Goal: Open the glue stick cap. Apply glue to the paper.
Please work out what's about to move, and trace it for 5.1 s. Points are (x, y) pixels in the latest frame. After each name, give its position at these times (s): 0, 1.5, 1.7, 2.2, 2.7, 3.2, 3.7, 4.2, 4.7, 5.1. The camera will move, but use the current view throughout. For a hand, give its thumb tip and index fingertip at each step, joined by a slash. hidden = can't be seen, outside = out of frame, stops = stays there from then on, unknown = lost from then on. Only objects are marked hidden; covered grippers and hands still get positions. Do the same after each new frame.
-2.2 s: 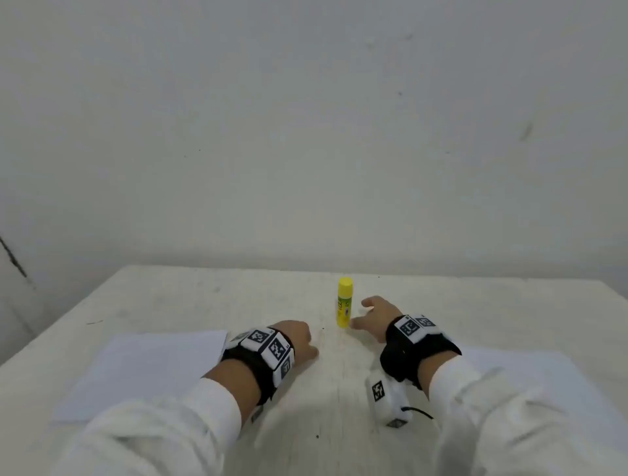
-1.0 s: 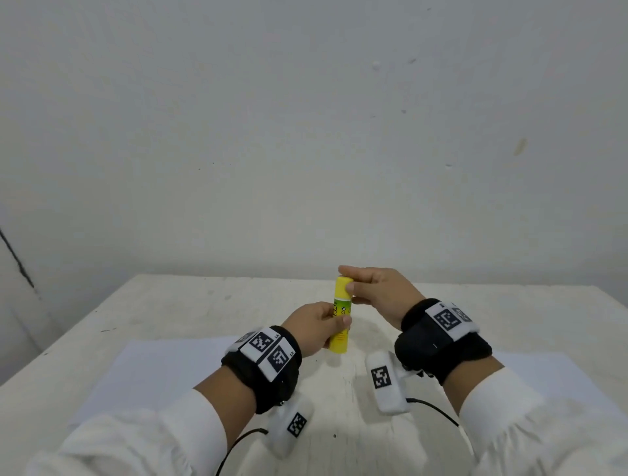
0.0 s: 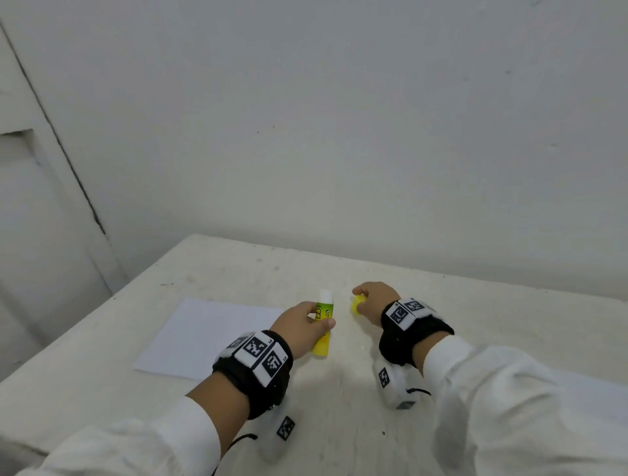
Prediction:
yellow glue stick: (323, 324) (396, 294) (399, 297) (394, 301) (397, 305) (403, 306) (393, 298) (406, 304) (402, 319) (399, 312)
yellow glue cap: (358, 303) (326, 294) stops
left hand: (333, 318)/(323, 309) (400, 289)/(400, 288) (402, 289)/(402, 286) (395, 293)/(396, 290) (399, 299)/(400, 294) (404, 299)/(406, 295) (396, 293)/(396, 287) (408, 298)/(408, 293) (408, 324)/(394, 307) (404, 318)/(388, 299)
right hand: (359, 303)/(353, 289) (417, 309)/(405, 313) (434, 300)/(407, 333) (417, 310)/(397, 324) (417, 319)/(401, 332) (438, 309)/(407, 339) (423, 313)/(401, 322) (436, 313)/(408, 331) (537, 431)/(539, 382) outside/(571, 464)

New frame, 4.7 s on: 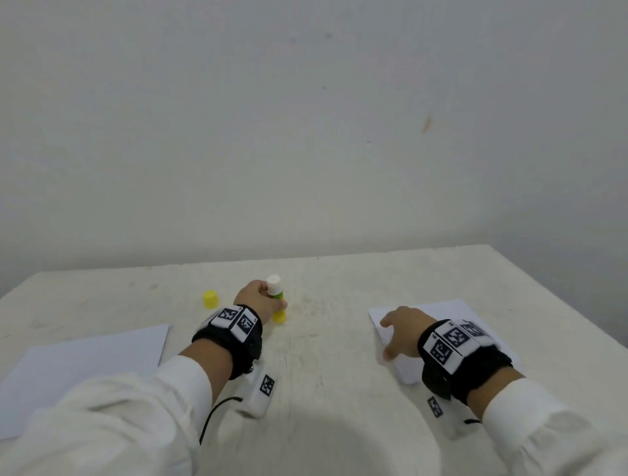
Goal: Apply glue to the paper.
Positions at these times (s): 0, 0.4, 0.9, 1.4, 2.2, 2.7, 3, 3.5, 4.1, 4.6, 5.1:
yellow glue stick: (277, 299) (276, 295) (275, 296) (275, 296) (278, 278) (264, 296) (239, 310) (236, 311) (295, 308) (291, 304) (233, 336)
white paper sheet: (442, 329) (442, 329) (432, 337) (304, 343) (289, 364) stops
left hand: (284, 303)/(272, 292) (283, 299)/(269, 287) (283, 329)/(267, 316) (271, 381)/(267, 368) (236, 404)/(242, 351) (244, 412)/(255, 345) (250, 406)/(257, 365) (239, 409)/(257, 359) (238, 403)/(252, 355) (236, 409)/(235, 335) (234, 416)/(234, 332)
right hand: (380, 351)/(381, 317) (414, 391)/(407, 368) (406, 352)/(417, 360) (258, 406)/(267, 400) (274, 286)/(277, 284) (249, 296)/(272, 295) (224, 310)/(247, 308) (221, 311)/(243, 309) (280, 307)/(301, 307) (277, 302)/(294, 304) (220, 339)/(238, 334)

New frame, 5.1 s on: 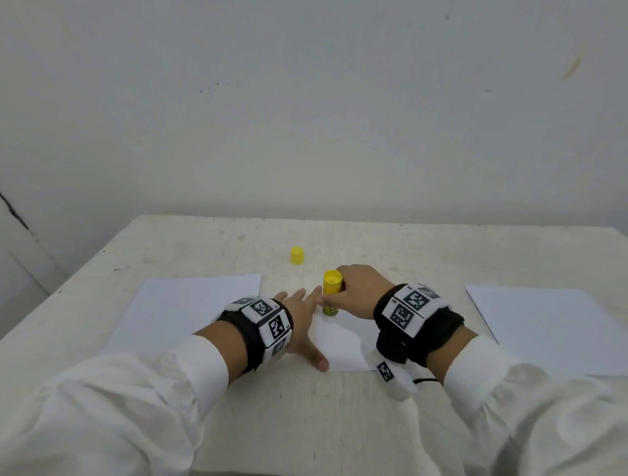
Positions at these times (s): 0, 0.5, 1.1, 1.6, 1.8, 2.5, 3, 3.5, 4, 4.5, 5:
yellow glue stick: (332, 294) (343, 331) (451, 331) (429, 276) (440, 290) (444, 293) (469, 330) (463, 259) (448, 266) stops
left hand: (328, 370)/(322, 290) (324, 370)/(324, 291) (324, 370)/(337, 302) (322, 374)/(353, 311) (323, 371)/(353, 309) (379, 358)/(369, 307) (378, 355)/(384, 310) (367, 356)/(371, 310) (366, 355)/(369, 311) (238, 313)/(230, 283) (149, 330)/(154, 307)
right hand: (317, 295)/(338, 293) (326, 336)/(348, 330) (433, 333)/(450, 332) (412, 275)/(436, 275) (423, 290)/(445, 289) (424, 292)/(449, 294) (448, 331)/(472, 331) (458, 264)/(456, 260) (444, 281)/(466, 266) (278, 293)/(301, 294) (222, 325)/(251, 288)

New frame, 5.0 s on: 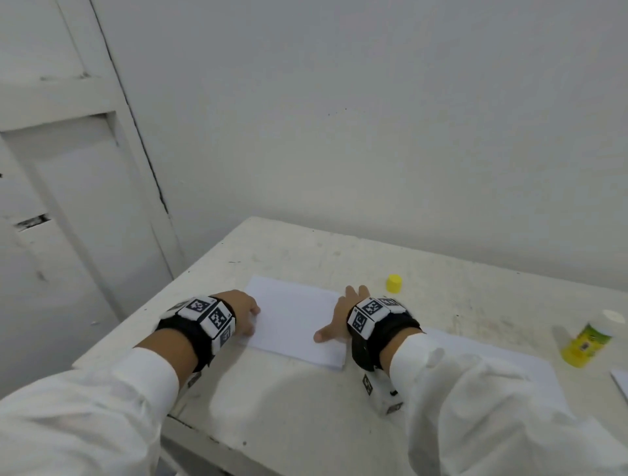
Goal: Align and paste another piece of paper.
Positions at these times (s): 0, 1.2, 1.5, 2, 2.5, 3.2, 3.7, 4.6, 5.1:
white paper sheet: (291, 320) (511, 392) (511, 403) (509, 403) (512, 405) (519, 407) (514, 406) (533, 408) (533, 408)
left hand: (253, 324)/(258, 303) (408, 383)/(413, 371) (416, 390)/(419, 377) (413, 391)/(417, 378) (415, 393)/(417, 378) (413, 393)/(418, 380) (415, 393)/(414, 366) (414, 392)/(416, 336) (527, 448)/(493, 351)
right hand: (315, 336)/(343, 306) (560, 423)/(563, 421) (552, 427)/(559, 422) (553, 431)/(560, 422) (553, 428)/(565, 429) (567, 439)/(577, 430) (563, 437)/(577, 410) (513, 446)/(507, 352) (556, 463)/(539, 371)

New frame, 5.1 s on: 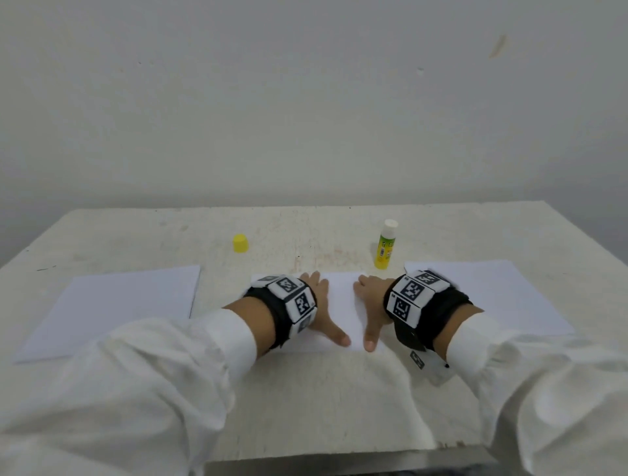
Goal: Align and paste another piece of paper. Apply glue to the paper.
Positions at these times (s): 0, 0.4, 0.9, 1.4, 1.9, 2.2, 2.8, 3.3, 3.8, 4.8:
white paper sheet: (329, 311) (329, 311) (329, 311) (329, 311) (301, 306) (302, 280) (289, 250) stops
white paper sheet: (486, 295) (486, 295) (486, 295) (486, 295) (486, 295) (486, 295) (486, 295) (486, 295) (476, 300) (418, 326)
left hand: (347, 343)/(326, 278) (300, 350)/(291, 278) (255, 353)/(258, 280) (255, 350)/(258, 275) (257, 341)/(256, 279) (261, 299)/(248, 259) (245, 257)/(226, 236) (374, 273)/(350, 279) (447, 297)/(415, 253) (362, 318)/(365, 299)
right hand: (364, 345)/(358, 282) (365, 346)/(355, 285) (287, 340)/(295, 300) (326, 345)/(326, 274) (357, 340)/(335, 303) (303, 319)/(322, 291) (280, 278)/(301, 249) (428, 300)/(428, 282) (488, 327)/(509, 322) (486, 303)/(492, 306)

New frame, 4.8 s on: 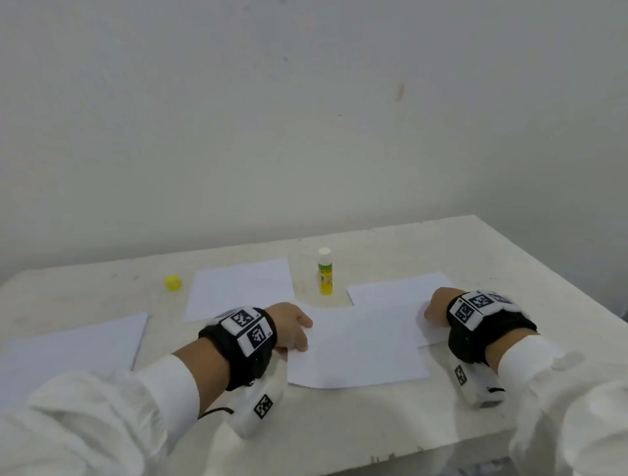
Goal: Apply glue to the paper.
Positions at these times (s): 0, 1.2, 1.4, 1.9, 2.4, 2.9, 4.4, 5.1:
yellow glue stick: (325, 272) (255, 278) (215, 306) (211, 312) (298, 297) (208, 317) (302, 355) (300, 300)
white paper sheet: (355, 345) (259, 359) stops
left hand: (302, 345)/(308, 326) (207, 398)/(216, 353) (202, 400)/(213, 352) (199, 401)/(213, 355) (199, 404)/(209, 349) (193, 417)/(197, 324) (184, 415)/(204, 334) (259, 381)/(254, 325)
right hand: (429, 315)/(435, 317) (244, 280)/(261, 276) (201, 303)/(226, 297) (199, 307)/(221, 296) (287, 293)/(306, 286) (198, 316)/(219, 313) (292, 357)/(311, 355) (290, 298)/(308, 294)

